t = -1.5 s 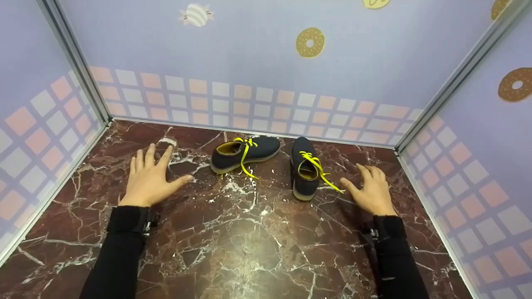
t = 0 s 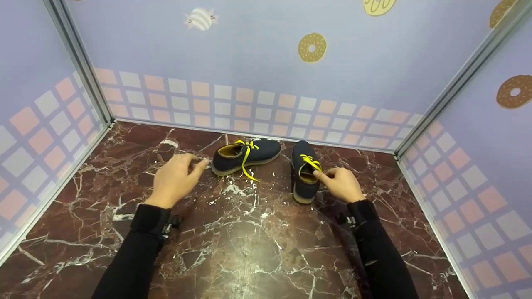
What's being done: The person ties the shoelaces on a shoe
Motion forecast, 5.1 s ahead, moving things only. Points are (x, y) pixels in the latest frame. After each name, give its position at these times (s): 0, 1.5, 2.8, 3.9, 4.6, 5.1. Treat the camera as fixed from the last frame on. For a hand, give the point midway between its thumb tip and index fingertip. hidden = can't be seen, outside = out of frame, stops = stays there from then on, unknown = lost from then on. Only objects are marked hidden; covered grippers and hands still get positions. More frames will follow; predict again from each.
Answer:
navy shoe with yellow lining: (305, 172) (305, 172) (295, 190) (277, 218) (274, 226) (273, 228)
yellow shoelace: (310, 162) (311, 162) (302, 179) (283, 208) (279, 217) (279, 220)
left hand: (202, 157) (290, 174) (286, 187) (267, 217) (263, 228) (262, 230)
right hand: (315, 173) (314, 173) (306, 193) (290, 226) (287, 234) (286, 238)

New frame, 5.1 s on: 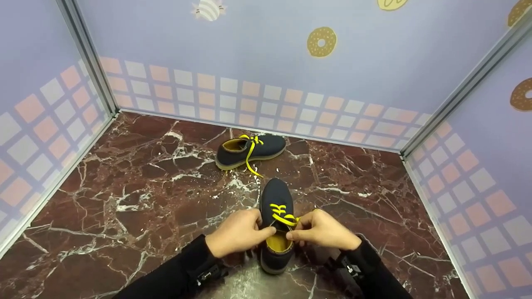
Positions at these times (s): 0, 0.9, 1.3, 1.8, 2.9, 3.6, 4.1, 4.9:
yellow shoelace: (282, 217) (282, 219) (283, 219) (280, 215) (277, 212) (274, 209) stops
left hand: (265, 226) (271, 219) (269, 218) (267, 208) (224, 171) (222, 174) (257, 209) (254, 196)
right hand: (289, 235) (288, 217) (292, 220) (298, 213) (316, 197) (312, 197) (286, 219) (293, 204)

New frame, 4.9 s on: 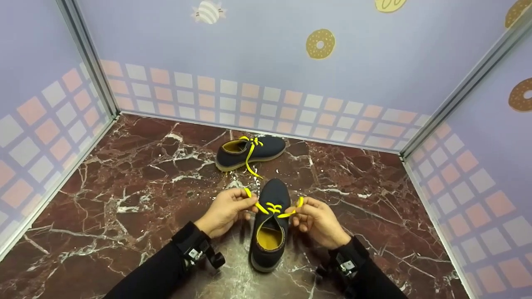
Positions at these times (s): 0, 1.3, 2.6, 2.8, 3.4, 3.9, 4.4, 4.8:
left hand: (254, 197) (254, 191) (248, 176) (251, 173) (263, 177) (269, 174) (279, 170) (284, 173)
right hand: (292, 205) (300, 196) (309, 181) (309, 177) (311, 171) (310, 167) (306, 164) (304, 158)

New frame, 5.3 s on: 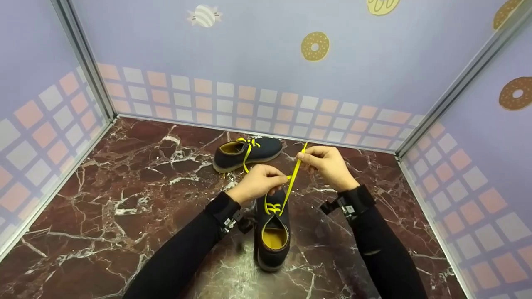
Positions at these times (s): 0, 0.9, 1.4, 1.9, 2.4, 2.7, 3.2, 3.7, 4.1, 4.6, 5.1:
right hand: (296, 155) (292, 154) (293, 155) (291, 171) (296, 180) (304, 180) (301, 187) (294, 195) (291, 194) (287, 192) (287, 192)

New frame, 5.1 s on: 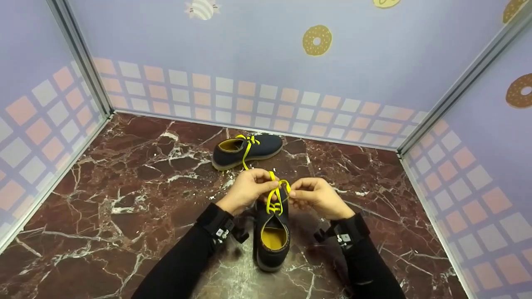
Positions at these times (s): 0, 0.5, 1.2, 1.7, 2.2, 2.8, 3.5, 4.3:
left hand: (276, 181) (276, 182) (275, 182) (275, 182) (276, 181) (272, 178) (268, 177) (265, 174)
right hand: (287, 191) (286, 192) (282, 197) (282, 196) (276, 205) (277, 205) (277, 205) (283, 202)

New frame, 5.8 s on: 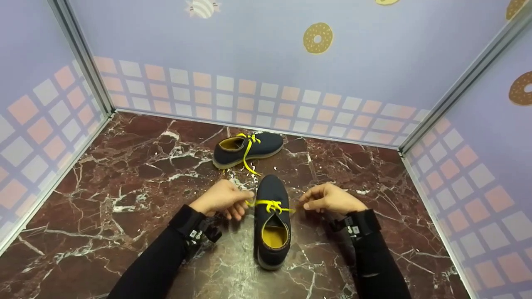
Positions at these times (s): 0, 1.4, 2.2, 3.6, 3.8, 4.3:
left hand: (248, 198) (256, 204) (245, 212) (239, 206) (236, 203) (239, 189)
right hand: (300, 202) (293, 206) (308, 209) (306, 205) (306, 205) (304, 199)

